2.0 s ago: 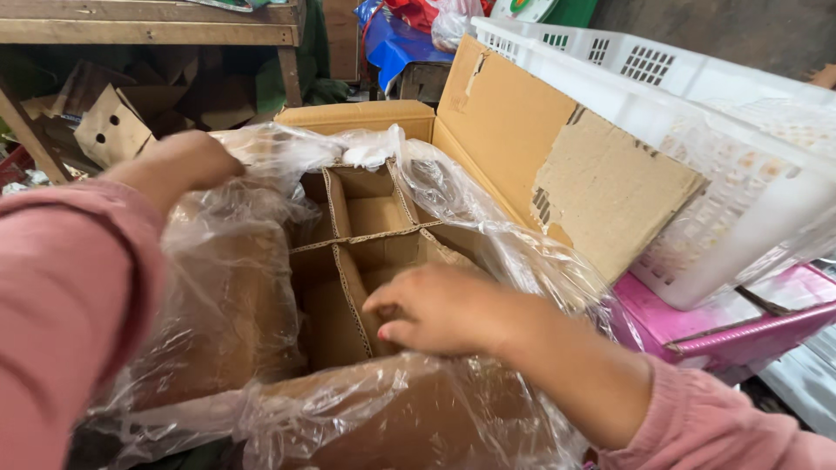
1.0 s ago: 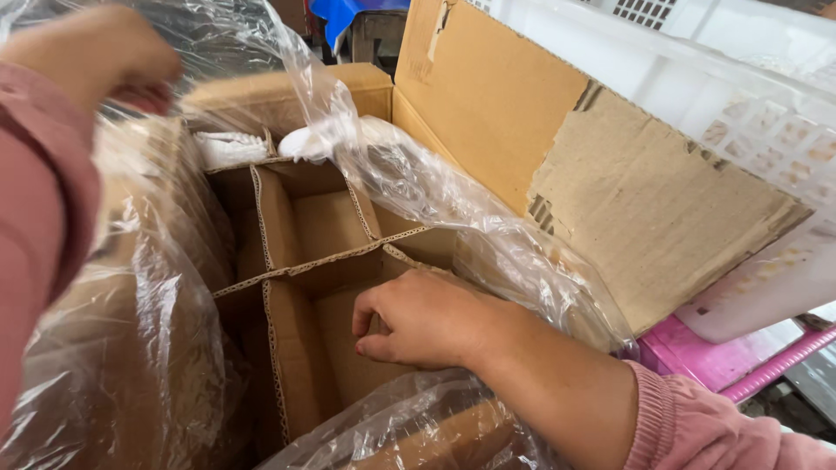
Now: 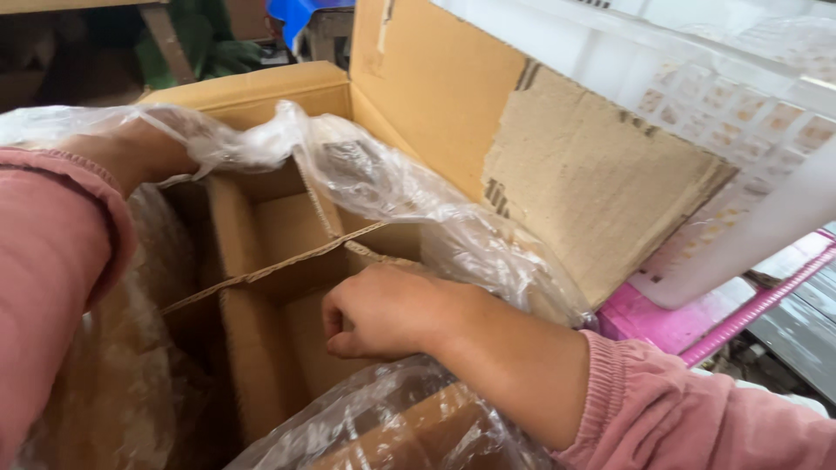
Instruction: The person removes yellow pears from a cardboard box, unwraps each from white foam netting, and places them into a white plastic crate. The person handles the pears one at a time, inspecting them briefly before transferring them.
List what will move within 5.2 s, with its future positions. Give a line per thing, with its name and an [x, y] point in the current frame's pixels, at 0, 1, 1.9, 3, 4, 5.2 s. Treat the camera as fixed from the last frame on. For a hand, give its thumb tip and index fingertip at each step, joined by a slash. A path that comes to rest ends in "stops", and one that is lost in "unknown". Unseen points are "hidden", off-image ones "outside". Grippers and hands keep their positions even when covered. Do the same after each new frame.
yellow pear: hidden [180, 120] [390, 174] [330, 219] [344, 205] [284, 182]
white foam net sleeve: [191, 142] [180, 123] [385, 186] [301, 228] [356, 272] [359, 240]
white tissue wrapper: hidden hidden [488, 140] [416, 182] [356, 182] [258, 134]
clear plastic box liner: [144, 248] [144, 248] outside outside stops
left hand: [184, 155]/[182, 156] [139, 86]/[139, 86] [216, 104]/[239, 139] [274, 179]/[301, 179] [257, 165]/[260, 181] [247, 166]/[270, 167]
right hand: [337, 351]/[342, 336] [333, 340]/[343, 323] [439, 148]/[372, 167] [334, 205]/[332, 192] [350, 182]/[324, 182] [342, 191]/[351, 174]

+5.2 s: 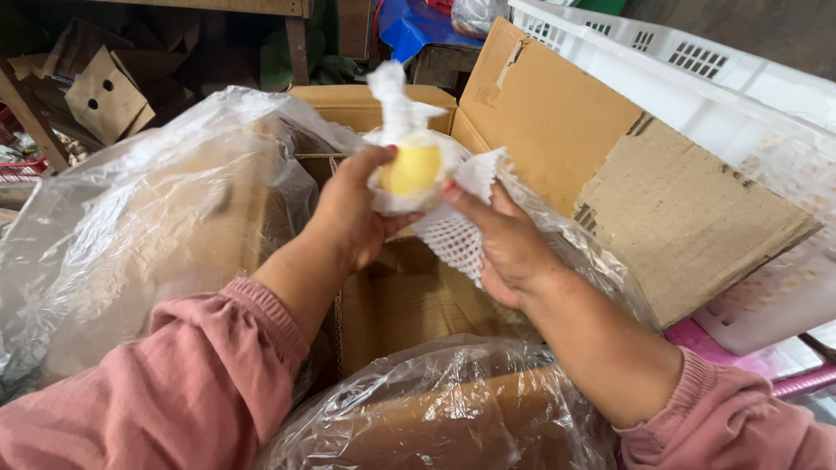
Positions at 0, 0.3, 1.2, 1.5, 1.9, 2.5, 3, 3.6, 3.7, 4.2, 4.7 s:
yellow pear: [411, 170] [446, 198] [446, 190] [457, 184] [460, 182] [453, 201] [445, 213] [444, 213] [454, 208] [448, 209] [421, 240]
white foam net sleeve: [460, 228] [459, 253] [456, 255] [465, 253] [472, 252] [466, 267] [455, 273] [453, 270] [456, 270] [474, 260] [459, 218]
white tissue wrapper: [402, 128] [431, 133] [430, 152] [481, 208] [484, 209] [462, 237] [453, 244] [431, 242] [433, 246] [412, 190] [411, 196]
left hand: [394, 150]/[398, 157] [438, 172]/[406, 174] [424, 169]/[415, 149] [465, 207]/[447, 148] [466, 208]/[447, 144] [449, 177]/[449, 186] [426, 166]/[434, 176] [442, 180]/[448, 177] [439, 176]/[441, 180] [405, 169]/[403, 135] [396, 151]/[393, 154]
right hand: [464, 183]/[461, 174] [443, 200]/[435, 179] [487, 163]/[423, 187] [504, 157]/[438, 171] [507, 155]/[444, 165] [486, 174]/[428, 186] [468, 188]/[413, 203] [448, 208]/[435, 192] [437, 222]/[442, 186] [436, 231]/[450, 181] [421, 281]/[421, 206]

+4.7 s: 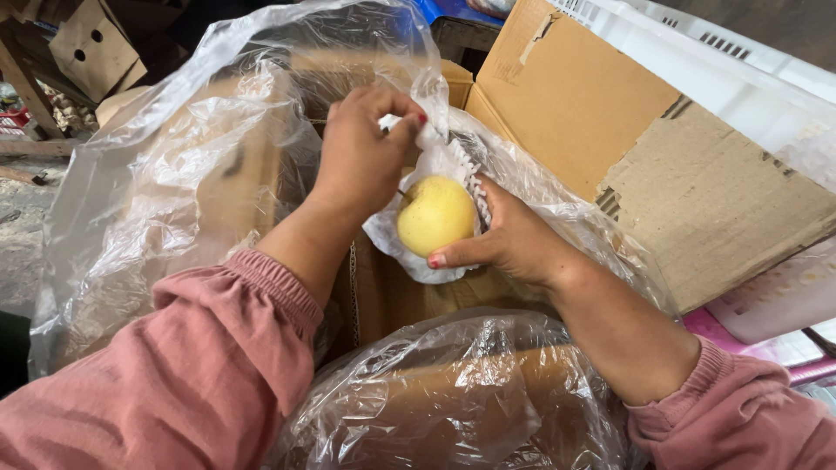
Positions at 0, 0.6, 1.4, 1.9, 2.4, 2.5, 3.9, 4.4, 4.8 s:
yellow pear: [436, 215] [459, 177] [469, 181] [431, 121] [387, 99] [407, 97] [466, 157] [557, 135] [547, 144]
white foam net sleeve: [477, 196] [483, 237] [500, 219] [501, 222] [501, 222] [502, 222] [501, 161] [499, 199] [498, 232]
white tissue wrapper: [428, 170] [486, 132] [518, 149] [492, 173] [474, 174] [474, 171] [489, 134] [478, 137] [464, 149]
left hand: [416, 122]/[412, 125] [457, 150]/[436, 132] [481, 227]/[471, 119] [409, 111]/[419, 101] [334, 61]/[415, 104] [357, 69]/[415, 94] [465, 202]/[452, 91] [357, 103]/[367, 95] [453, 199]/[464, 179]
right hand: [435, 257]/[437, 181] [467, 212]/[464, 164] [525, 145]/[480, 148] [539, 157]/[485, 162] [543, 142]/[483, 155] [542, 141]/[488, 150] [466, 190]/[474, 143] [614, 109]/[516, 103] [600, 123]/[507, 111]

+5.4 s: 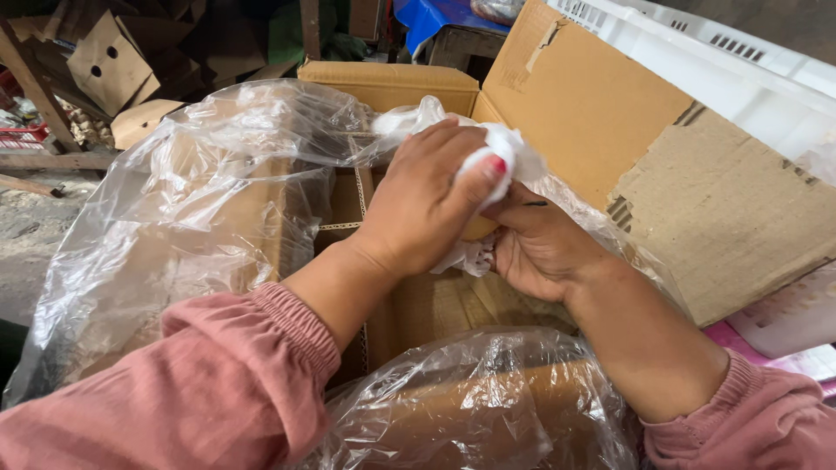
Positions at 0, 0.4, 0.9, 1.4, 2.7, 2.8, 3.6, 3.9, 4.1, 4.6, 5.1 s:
yellow pear: [478, 202] [485, 195] [478, 200] [517, 169] [509, 165] [505, 159] [471, 180] [399, 137] [441, 153] [471, 218] [480, 211]
white foam net sleeve: [481, 256] [453, 218] [415, 166] [461, 186] [512, 179] [516, 175] [447, 198] [403, 140] [448, 153] [460, 215] [469, 215]
white tissue wrapper: [494, 163] [504, 182] [491, 190] [522, 160] [581, 147] [584, 135] [485, 145] [368, 110] [410, 144] [486, 238] [506, 197]
clear plastic box liner: [196, 209] [196, 209] [196, 209] [196, 209] [172, 215] [188, 211] [197, 206] stops
left hand: [490, 174]/[485, 138] [503, 207]/[496, 158] [503, 216]/[489, 121] [393, 113]/[437, 139] [438, 131]/[438, 152] [423, 128]/[427, 161] [407, 115]/[472, 154] [394, 113]/[363, 106] [469, 168]/[386, 73] [436, 150]/[451, 178] [436, 143]/[428, 176]
right hand: [485, 201]/[466, 174] [541, 148]/[479, 172] [508, 169]/[460, 167] [562, 143]/[483, 138] [519, 165]/[513, 142] [515, 161]/[500, 140] [472, 210]/[496, 140] [492, 176]/[489, 157] [507, 162]/[440, 182] [504, 160]/[442, 183] [505, 178]/[455, 192]

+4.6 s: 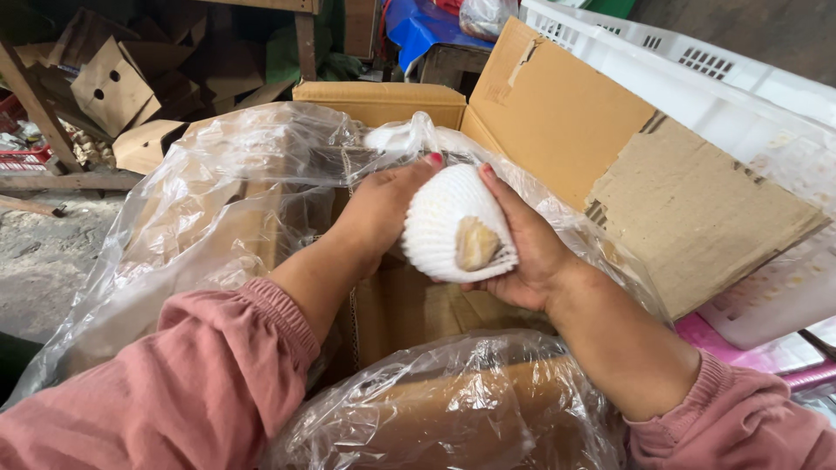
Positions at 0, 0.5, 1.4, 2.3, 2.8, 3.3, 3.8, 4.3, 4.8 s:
yellow pear: [462, 225] [472, 218] [455, 211] [468, 196] [466, 153] [702, 9] hidden hidden hidden
white foam net sleeve: [452, 222] [461, 222] [451, 214] [455, 200] [466, 153] [710, 11] hidden hidden hidden
white tissue wrapper: [477, 243] [495, 205] [451, 218] [489, 192] [461, 141] hidden hidden hidden hidden
clear plastic box liner: [216, 215] [216, 215] [216, 215] [216, 215] [216, 215] [216, 215] [216, 215] [339, 56] [177, 225]
left hand: [428, 161]/[443, 188] [428, 155]/[421, 186] [426, 159]/[409, 164] [412, 154]/[386, 172] [496, 184]/[446, 110] outside [418, 182]/[402, 191] [360, 119]/[345, 108] [403, 142]/[387, 134]
right hand: [492, 169]/[434, 192] [494, 186]/[447, 201] [503, 181]/[456, 196] [522, 160]/[459, 179] [560, 159]/[450, 213] [429, 353]/[421, 331] [434, 356]/[427, 323] [434, 339]/[426, 309] [452, 321]/[437, 326]

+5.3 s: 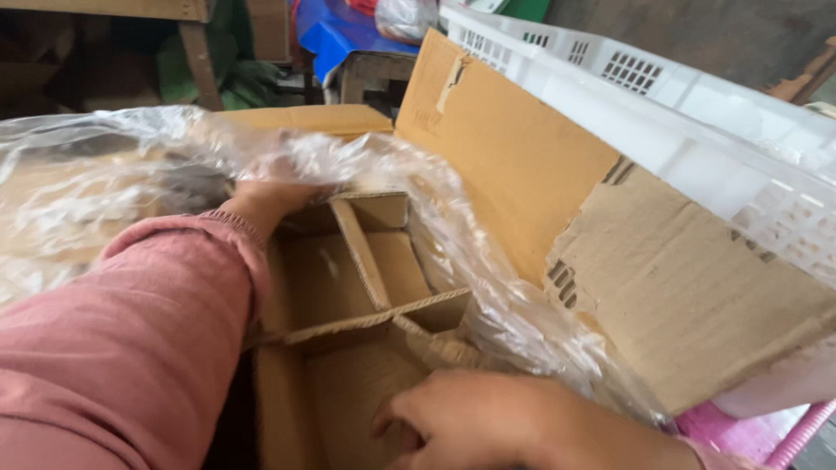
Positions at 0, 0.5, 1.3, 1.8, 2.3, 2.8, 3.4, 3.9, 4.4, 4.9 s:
yellow pear: hidden [336, 190] [368, 268] [367, 259] [374, 263] [434, 253] [350, 253] [344, 296] [330, 262] [384, 307]
white foam net sleeve: [332, 167] [345, 184] [382, 267] [350, 270] [324, 277] [378, 347] [393, 339] [401, 344] [365, 387] [399, 376]
white tissue wrapper: [305, 180] [318, 199] [360, 308] [369, 294] [370, 288] [430, 311] [346, 286] [308, 297] [268, 260] [361, 339]
left hand: [337, 182]/[297, 130] [354, 212]/[319, 188] [329, 248]/[342, 220] [286, 229]/[318, 237] [274, 223]/[321, 217] [295, 247]/[286, 236] [390, 302]/[319, 206] [366, 280]/[370, 254] [309, 240]/[337, 230] [363, 266]/[339, 206]
right hand: outside/[383, 426] [400, 251]/[396, 252] [383, 267]/[367, 259] [408, 240]/[377, 253] [381, 271]/[372, 254] [520, 228]/[386, 224] [472, 213]/[382, 240] [385, 295]/[390, 240] [405, 291]/[328, 304] [420, 268]/[351, 265]

